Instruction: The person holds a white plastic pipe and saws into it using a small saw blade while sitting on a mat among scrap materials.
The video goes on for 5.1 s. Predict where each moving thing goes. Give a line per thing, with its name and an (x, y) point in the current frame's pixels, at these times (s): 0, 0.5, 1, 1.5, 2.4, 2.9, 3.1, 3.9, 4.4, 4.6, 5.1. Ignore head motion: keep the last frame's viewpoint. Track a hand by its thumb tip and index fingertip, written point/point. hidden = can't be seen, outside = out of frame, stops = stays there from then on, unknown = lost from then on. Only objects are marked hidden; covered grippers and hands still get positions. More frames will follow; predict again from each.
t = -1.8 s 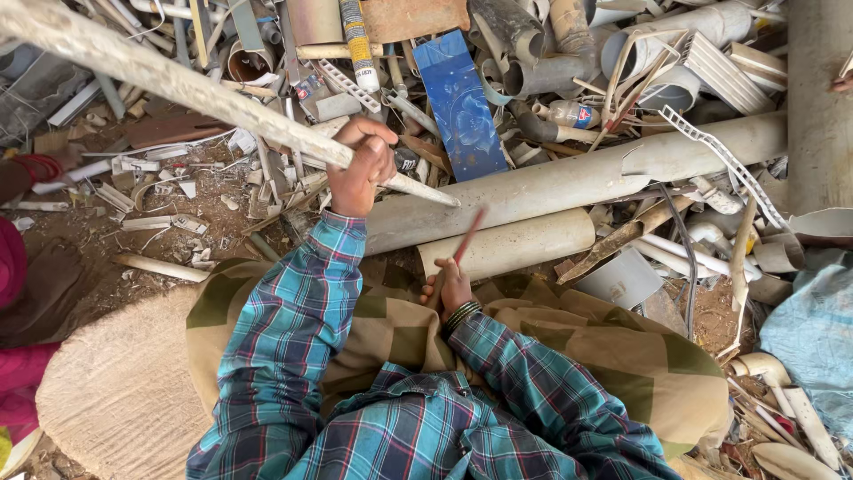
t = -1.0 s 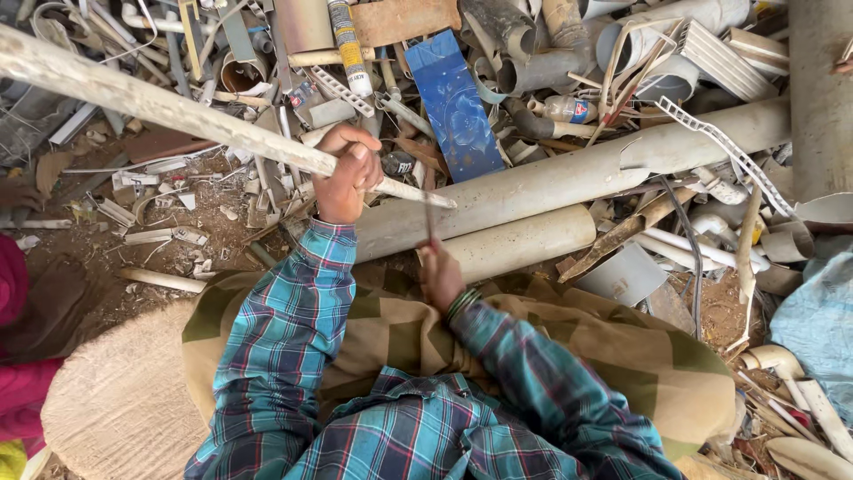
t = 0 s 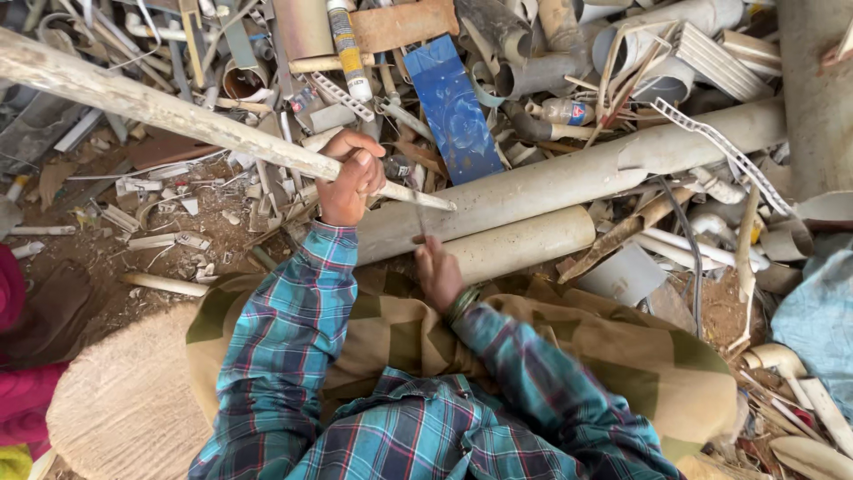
long white plastic pipe: (227, 133) (222, 134) (230, 133) (223, 138) (223, 138) (226, 136) (229, 137) (235, 153) (236, 151) stops
small reddish saw blade: (418, 207) (449, 217) (396, 204) (446, 216) hidden hidden (444, 218) (442, 216) (441, 215) (438, 214) (432, 209)
left hand: (365, 151)/(375, 153) (364, 150)/(375, 152) (360, 148)/(370, 149) (368, 154)/(377, 156) (359, 155)/(366, 156) (362, 151)/(370, 152) (347, 144)/(357, 146) (305, 131)/(312, 123) (304, 131)/(309, 124) (308, 133)/(312, 126) (355, 158)/(371, 169)
right hand: (425, 247)/(422, 240) (433, 247)/(426, 251) (415, 254)/(409, 243) (428, 246)/(428, 249) (429, 246)/(427, 245) (417, 254)/(414, 250) (431, 246)/(426, 252) (409, 252)/(410, 236) (426, 251)/(426, 246) (402, 271)/(402, 253) (424, 248)/(418, 248)

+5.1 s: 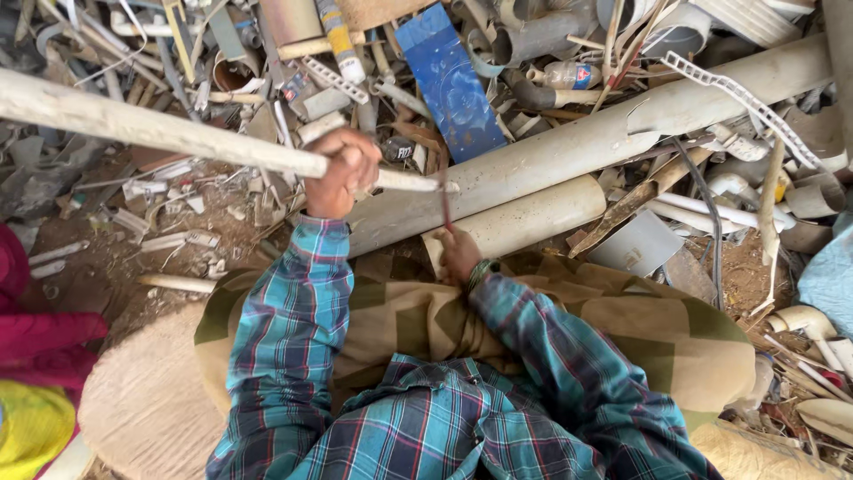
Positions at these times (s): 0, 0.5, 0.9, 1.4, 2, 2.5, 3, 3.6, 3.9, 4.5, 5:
long white plastic pipe: (227, 147) (239, 157) (242, 157) (248, 154) (238, 126) (240, 141) (255, 142) (255, 153) (256, 157) (250, 141) (236, 134)
small reddish saw blade: (444, 193) (434, 195) (448, 189) (435, 197) (447, 195) (445, 198) (443, 201) (457, 190) (451, 201) (454, 203) (457, 204)
left hand: (353, 147)/(371, 157) (364, 169)/(385, 178) (371, 165)/(389, 173) (375, 153)/(393, 161) (365, 136)/(383, 145) (342, 130)/(358, 138) (341, 124)/(359, 132) (365, 154)/(385, 163) (358, 153)/(379, 161) (331, 122)/(349, 128) (329, 122)/(347, 128)
right hand: (438, 234)/(431, 233) (440, 231)/(435, 225) (449, 227)/(444, 228) (437, 233)/(432, 232) (436, 228)/(435, 224) (439, 237)/(441, 227) (438, 235)/(438, 233) (441, 231)/(438, 228) (440, 234)/(440, 236) (426, 251)/(426, 242) (446, 231)/(451, 235)

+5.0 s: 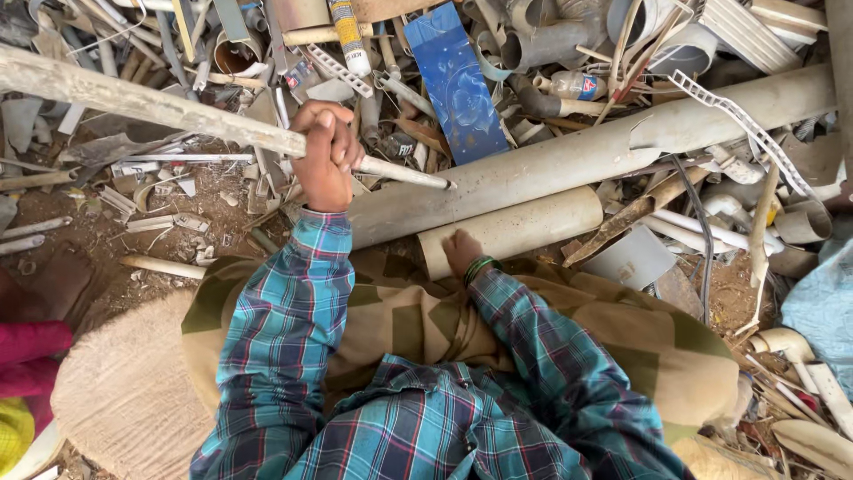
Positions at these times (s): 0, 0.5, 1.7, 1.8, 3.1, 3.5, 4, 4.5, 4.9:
long white plastic pipe: (227, 125) (218, 146) (247, 164) (250, 163) (247, 156) (253, 158) (252, 153) (247, 151) (239, 148)
small reddish saw blade: (446, 207) (415, 194) (456, 203) (412, 212) (420, 191) (410, 193) (460, 196) (403, 184) (412, 188)
left hand: (325, 119)/(343, 126) (302, 117)/(318, 121) (305, 124)/(324, 126) (306, 123)/(326, 129) (337, 135)/(355, 142) (341, 138)/(358, 144) (343, 134)/(362, 141) stops
right hand: (434, 233)/(439, 237) (450, 249)/(444, 250) (454, 242)/(452, 243) (445, 254)/(442, 252) (442, 262)/(443, 245) (439, 264)/(439, 249) (457, 238)/(459, 235) (438, 251)/(435, 243) (439, 247)/(435, 241)

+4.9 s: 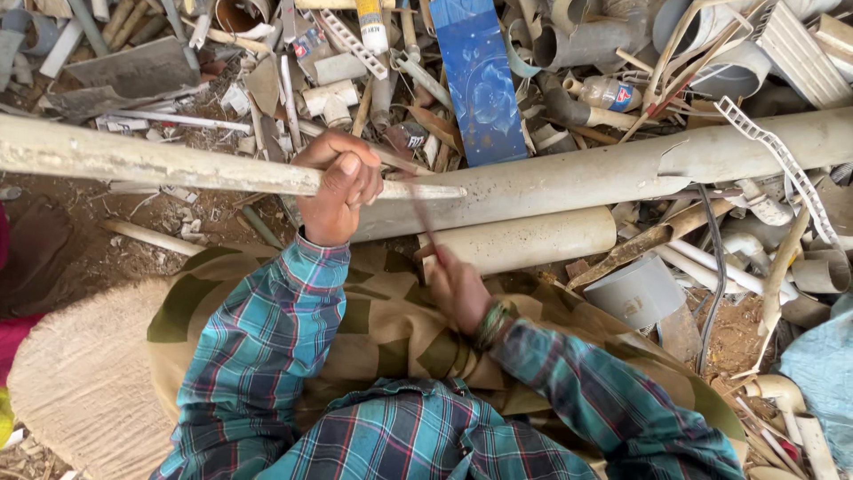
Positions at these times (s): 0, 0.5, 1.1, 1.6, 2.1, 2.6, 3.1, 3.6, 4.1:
long white plastic pipe: (227, 171) (219, 164) (220, 163) (218, 159) (224, 164) (222, 182) (224, 172) (231, 183) (219, 153)
small reddish saw blade: (416, 200) (468, 209) (447, 206) (452, 216) (432, 205) (463, 207) (430, 214) (440, 215) (462, 212)
left hand: (351, 159)/(369, 163) (345, 153)/(364, 159) (332, 143)/(353, 151) (332, 144)/(353, 151) (350, 161)/(369, 163) (379, 189)/(394, 197) (371, 183)/(389, 192) (375, 187)/(393, 196) (338, 141)/(358, 150)
right hand: (437, 267)/(434, 258) (456, 246)/(453, 248) (446, 259)/(446, 257) (450, 261)/(446, 258) (443, 265)/(441, 260) (461, 247)/(460, 248) (441, 265)/(438, 258) (446, 257)/(441, 254) (455, 250)/(456, 244)

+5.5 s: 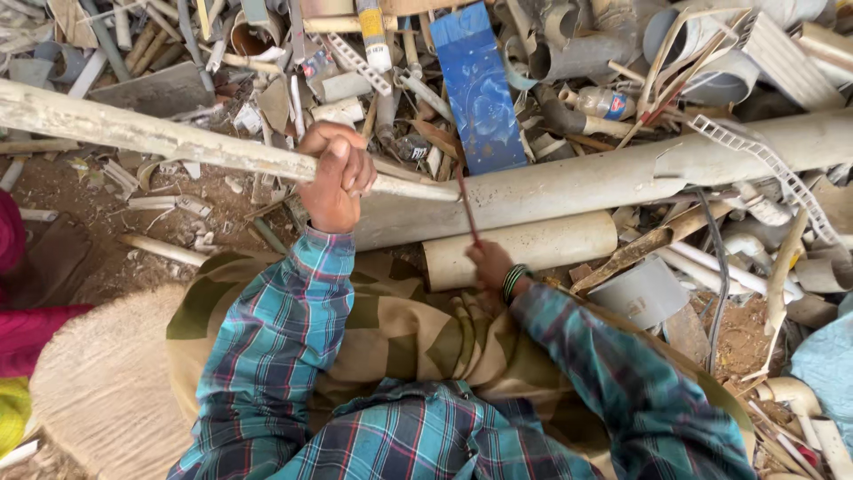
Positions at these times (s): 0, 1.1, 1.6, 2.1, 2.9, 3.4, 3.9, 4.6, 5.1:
small reddish saw blade: (468, 208) (437, 205) (466, 214) (450, 203) (408, 204) (474, 211) (434, 205) (420, 218) (473, 214)
left hand: (337, 140)/(356, 145) (334, 135)/(353, 140) (334, 135)/(351, 141) (339, 131)/(359, 138) (346, 141)/(365, 147) (350, 144)/(368, 149) (353, 145)/(371, 150) stops
right hand: (468, 244)/(466, 242) (448, 264)/(442, 259) (451, 248)/(449, 243) (452, 250)/(451, 244) (443, 261)/(435, 252) (452, 254)/(449, 253) (443, 262)/(438, 255) (438, 261)/(433, 248) (452, 250)/(446, 251)

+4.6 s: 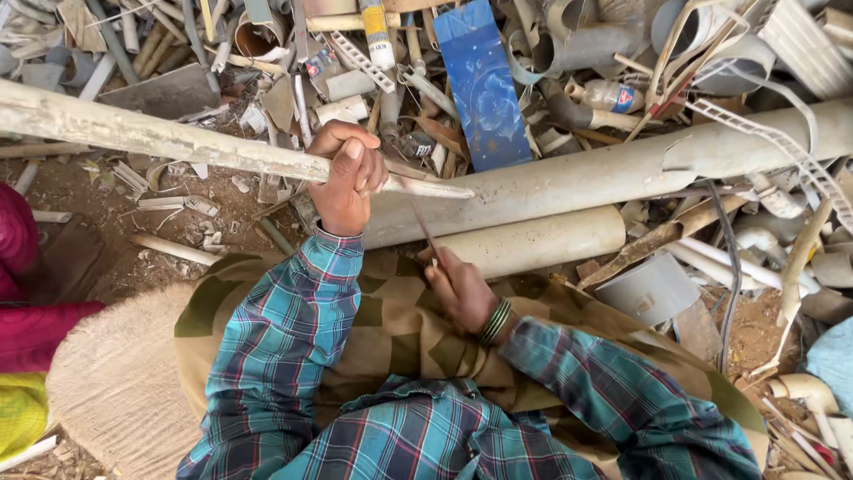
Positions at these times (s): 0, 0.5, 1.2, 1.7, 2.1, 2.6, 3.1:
long white plastic pipe: (229, 152) (227, 153) (220, 151) (221, 153) (222, 163) (220, 170) (223, 162)
small reddish saw blade: (420, 217) (474, 212) (472, 212) (424, 194) (432, 187) (474, 196) (442, 176)
left hand: (352, 143)/(368, 149) (356, 146)/(374, 151) (349, 141)/(366, 148) (354, 149)/(369, 152) (373, 177)/(392, 182) (383, 184)/(402, 189) (378, 173)/(396, 181)
right hand: (439, 260)/(434, 247) (453, 249)/(447, 250) (454, 251)/(446, 254) (443, 258)/(438, 254) (444, 248)/(440, 244) (461, 232)/(461, 235) (453, 240)/(447, 239)

